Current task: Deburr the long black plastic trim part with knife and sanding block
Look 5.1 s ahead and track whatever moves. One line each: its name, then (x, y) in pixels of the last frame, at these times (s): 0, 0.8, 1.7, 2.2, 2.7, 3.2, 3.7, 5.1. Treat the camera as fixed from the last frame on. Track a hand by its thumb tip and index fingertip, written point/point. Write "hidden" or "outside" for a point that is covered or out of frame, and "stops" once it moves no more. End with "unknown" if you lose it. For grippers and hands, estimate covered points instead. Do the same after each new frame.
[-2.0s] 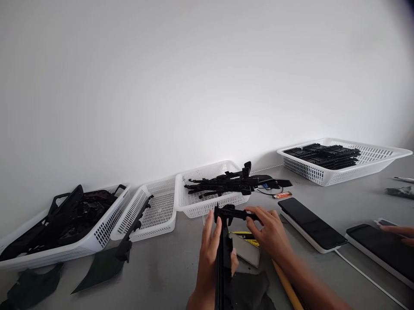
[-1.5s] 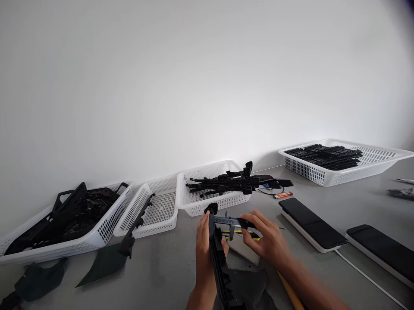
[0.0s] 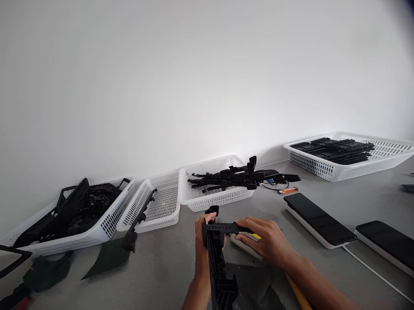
long black plastic trim part: (217, 261) (218, 263) (217, 264) (223, 266) (220, 271) (217, 277) (220, 276) (222, 278)
metal vernier caliper: (234, 228) (234, 229) (233, 229) (237, 224) (242, 241) (245, 251) (251, 258) (259, 270)
right hand: (237, 235)/(235, 227) (236, 236)/(242, 233) (235, 236)/(252, 234) (242, 228)/(255, 232) (252, 245)/(256, 240) (255, 259)/(267, 252) (253, 275)/(282, 262) (270, 277)/(265, 263)

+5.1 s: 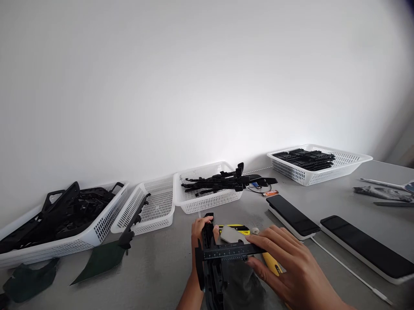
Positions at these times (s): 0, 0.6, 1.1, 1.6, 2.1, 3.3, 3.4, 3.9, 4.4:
long black plastic trim part: (213, 270) (216, 270) (217, 271) (218, 273) (215, 274) (211, 245) (213, 245) (214, 242) (215, 255)
metal vernier caliper: (242, 251) (245, 250) (245, 249) (246, 248) (243, 254) (271, 232) (269, 228) (271, 224) (271, 224)
left hand: (215, 224)/(215, 219) (215, 225)/(216, 219) (216, 225)/(216, 219) (217, 225)/(216, 220) (215, 225)/(214, 219) (206, 220)/(208, 216) (206, 218)/(212, 216) (203, 216)/(222, 222) (203, 215)/(212, 213)
right hand: (250, 254)/(247, 245) (253, 255)/(251, 245) (252, 254)/(251, 243) (250, 254)/(251, 243) (249, 257)/(251, 247) (275, 241)/(275, 237) (277, 241)/(276, 232) (275, 250)/(273, 235) (272, 253)/(270, 246)

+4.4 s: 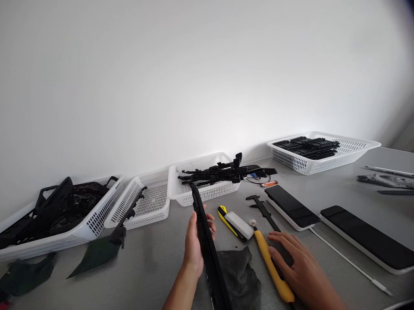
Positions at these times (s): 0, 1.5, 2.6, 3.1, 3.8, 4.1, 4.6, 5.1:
yellow and black utility knife: (229, 223) (229, 223) (227, 215) (226, 220) (235, 203) (238, 199) (227, 209) (224, 210)
white sanding block: (240, 225) (235, 212) (237, 206) (236, 204) (236, 200) stops
left hand: (196, 210)/(206, 207) (210, 216)/(209, 211) (211, 215)/(210, 212) (212, 215)/(210, 211) (208, 214)/(209, 212) (207, 215)/(210, 213) (203, 213)/(209, 213) unknown
right hand: (268, 245)/(266, 237) (230, 215)/(230, 205) (228, 223)/(230, 206) (229, 230)/(231, 227) (236, 200)/(238, 201) (238, 197)/(240, 199) (228, 219)/(227, 218) (226, 216)/(219, 220)

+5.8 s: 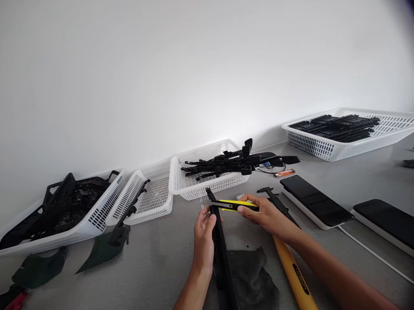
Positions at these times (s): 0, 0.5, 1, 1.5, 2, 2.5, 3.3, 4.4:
yellow and black utility knife: (237, 206) (241, 199) (242, 199) (242, 200) (243, 202) stops
left hand: (214, 212)/(215, 207) (211, 216)/(210, 206) (212, 216)/(209, 205) (211, 216)/(208, 205) (211, 216)/(209, 205) (210, 216)/(207, 205) (212, 216)/(211, 206) (202, 210)/(208, 205)
right hand: (236, 207)/(240, 211) (240, 200)/(240, 200) (242, 201)/(242, 201) (242, 201)/(242, 203) (243, 203)/(242, 204) stops

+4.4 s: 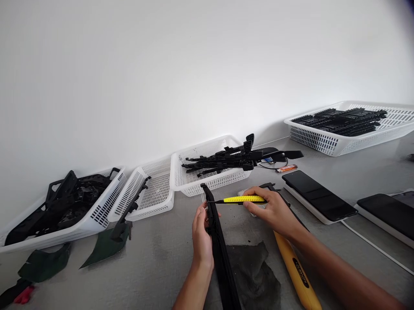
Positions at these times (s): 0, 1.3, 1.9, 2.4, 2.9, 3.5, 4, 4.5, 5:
long black plastic trim part: (220, 250) (219, 245) (224, 237) (224, 233) (220, 236) (222, 240) (220, 234) (224, 234) (223, 241)
yellow and black utility knife: (243, 200) (246, 203) (245, 206) (248, 207) (255, 207) (252, 206) (246, 206) (246, 204) (247, 208)
left hand: (203, 206)/(209, 201) (205, 205)/(218, 208) (212, 209)/(218, 205) (211, 217)/(216, 214) (214, 211)/(222, 213) (212, 212)/(219, 212) (214, 212)/(216, 216) (216, 210)/(217, 215) (216, 215)/(216, 214)
right hand: (244, 201)/(243, 201) (244, 202)/(242, 206) (243, 203)/(246, 210) (246, 199)/(253, 210) (251, 195)/(263, 207) (247, 196)/(259, 206) (242, 197)/(253, 208) (241, 199)/(252, 208) (240, 201)/(252, 210)

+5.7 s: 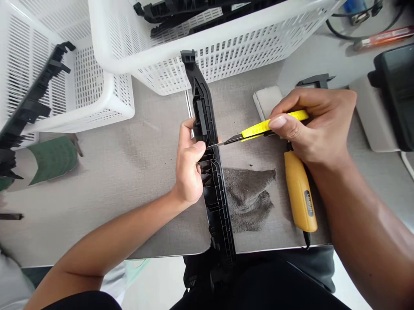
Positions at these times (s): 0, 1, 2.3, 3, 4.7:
long black plastic trim part: (213, 172) (213, 166) (213, 175) (203, 162) (200, 134)
yellow and black utility knife: (267, 127) (274, 124) (269, 126) (260, 125) (255, 120)
left hand: (204, 138)/(206, 128) (201, 128)/(209, 126) (203, 136)/(208, 124) (182, 136)/(195, 122) (181, 125)/(189, 125)
right hand: (262, 122)/(273, 129) (270, 113)/(278, 125) (260, 120)/(277, 129) (254, 122)/(268, 133) (249, 122)/(243, 126)

